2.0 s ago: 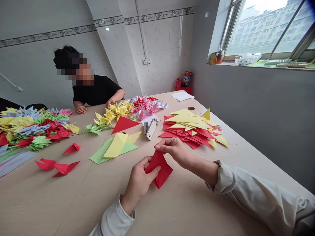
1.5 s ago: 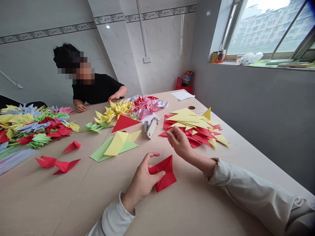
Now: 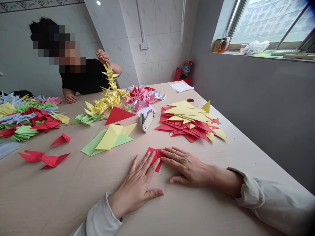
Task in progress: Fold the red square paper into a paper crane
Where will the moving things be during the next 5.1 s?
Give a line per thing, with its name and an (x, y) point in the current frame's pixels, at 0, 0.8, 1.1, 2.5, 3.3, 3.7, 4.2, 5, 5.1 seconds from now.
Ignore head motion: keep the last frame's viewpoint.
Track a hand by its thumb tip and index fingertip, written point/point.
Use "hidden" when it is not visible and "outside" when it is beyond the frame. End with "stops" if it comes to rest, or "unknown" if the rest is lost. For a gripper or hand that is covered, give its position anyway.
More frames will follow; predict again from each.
left hand: (162, 195)/(161, 159) (163, 193)/(159, 158) (163, 193)/(162, 160) (170, 194)/(161, 160) (176, 184)/(165, 152) stops
right hand: (171, 185)/(160, 159) (171, 170)/(162, 163) (170, 170)/(162, 165) (169, 158)/(164, 156) (169, 158)/(166, 153) (169, 158)/(166, 153) (172, 154)/(170, 154) (168, 171)/(161, 147) (169, 168)/(162, 145)

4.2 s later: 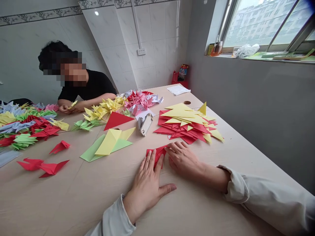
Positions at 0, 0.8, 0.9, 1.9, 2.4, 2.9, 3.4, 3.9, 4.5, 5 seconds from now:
red folded origami paper: (157, 156) (155, 157) (155, 157) (155, 159) (155, 158) (157, 158) (156, 158) (154, 160) (151, 159) (151, 160)
left hand: (175, 186)/(164, 156) (175, 186)/(162, 155) (175, 186)/(163, 155) (150, 193)/(146, 163) (168, 198)/(160, 161) (166, 192)/(157, 163) (163, 193)/(156, 165) (152, 180)/(149, 174) (140, 161)/(140, 163) (139, 163)/(140, 164)
right hand: (170, 157)/(168, 156) (167, 173)/(159, 150) (168, 171)/(160, 148) (163, 185)/(156, 154) (165, 191)/(156, 155) (171, 181)/(165, 149) (164, 153)/(162, 159) (164, 156)/(160, 158) (147, 168)/(156, 157) (147, 164)/(155, 156)

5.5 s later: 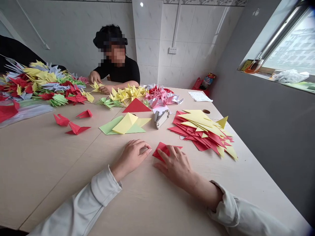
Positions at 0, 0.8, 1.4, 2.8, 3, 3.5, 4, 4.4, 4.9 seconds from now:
red folded origami paper: (163, 151) (164, 144) (167, 135) (165, 125) (167, 129) (171, 126) (170, 126) (169, 130) (165, 125)
left hand: (150, 149)/(151, 150) (148, 147)/(149, 148) (170, 136)/(172, 134) (165, 128)/(159, 123) (165, 132)/(161, 125) (162, 126)/(158, 121) (166, 131)/(164, 129) (170, 134)/(169, 131) (166, 128)/(165, 125)
right hand: (157, 164)/(160, 152) (170, 148)/(169, 150) (173, 134)/(172, 135) (172, 134)/(171, 132) (170, 144)/(169, 135) (174, 132)/(172, 134) (171, 135)/(169, 135) (170, 132)/(173, 135) (169, 131)/(170, 135)

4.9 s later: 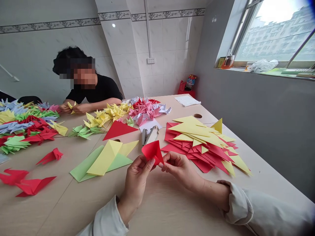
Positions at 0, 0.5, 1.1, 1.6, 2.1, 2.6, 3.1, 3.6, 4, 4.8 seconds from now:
red folded origami paper: (154, 153) (153, 154) (152, 154) (151, 153) (146, 150) (151, 153) (144, 149) (143, 147) (149, 151) (155, 154)
left hand: (155, 159)/(154, 152) (154, 159)/(155, 155) (148, 155)/(151, 154) (146, 154)/(149, 151) (144, 152)/(147, 149) (149, 155)/(151, 155) (142, 150)/(143, 149) (142, 149)/(143, 148) (147, 153)/(150, 152) (152, 156)/(156, 157)
right hand: (159, 164)/(163, 167) (157, 166)/(162, 169) (157, 168)/(154, 170) (156, 170)/(151, 176) (162, 164)/(152, 165) (155, 168)/(154, 174) (156, 169)/(156, 172) (155, 169)/(158, 179) (157, 165)/(157, 175) (156, 172)/(158, 187)

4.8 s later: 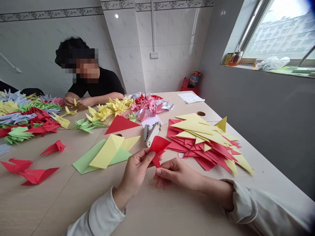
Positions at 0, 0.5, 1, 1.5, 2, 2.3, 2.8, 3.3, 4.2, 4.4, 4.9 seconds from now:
red folded origami paper: (157, 150) (165, 160) (170, 169) (171, 169) (171, 167) (172, 169) (173, 168) (170, 163) (171, 165) (171, 167) (165, 165)
left hand: (155, 152)/(158, 153) (162, 159)/(167, 157) (168, 166)/(172, 169) (168, 168)/(166, 178) (169, 165)/(171, 171) (170, 166)/(172, 172) (171, 166)/(174, 173) (164, 161)/(171, 160) (163, 164)/(169, 166) (164, 163)/(170, 160) (155, 166)/(165, 153)
right hand: (159, 168)/(160, 183) (171, 157)/(167, 154) (173, 160)/(169, 164) (174, 159)/(181, 167) (172, 148)/(167, 156) (168, 156)/(169, 164) (174, 144)/(171, 152) (169, 156)/(176, 162) (169, 159)/(175, 166) (169, 158)/(179, 166) (172, 161)/(174, 161)

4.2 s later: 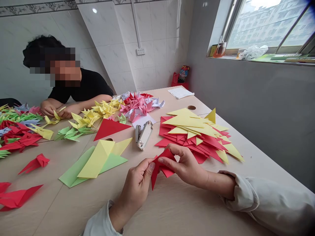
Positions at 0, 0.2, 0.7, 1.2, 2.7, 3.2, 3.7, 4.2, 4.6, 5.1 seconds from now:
red folded origami paper: (163, 165) (163, 167) (158, 165) (153, 166) (158, 156) (159, 156) (160, 154) (159, 156) (158, 155) (159, 153)
left hand: (155, 164)/(161, 166) (156, 164)/(162, 159) (147, 168)/(156, 154) (153, 160)/(157, 158) (167, 169)/(166, 169) (170, 174)/(169, 173) (163, 167)/(169, 171) (168, 174)/(169, 174) (168, 174)/(168, 173) (170, 182)/(169, 170)
right hand: (159, 159)/(167, 166) (160, 158)/(171, 165) (164, 160)/(166, 160) (164, 154)/(167, 163) (160, 157)/(165, 158) (161, 154)/(165, 155) (162, 152)/(164, 152) (161, 154)/(164, 155) (161, 153)/(161, 154) (162, 151)/(164, 152)

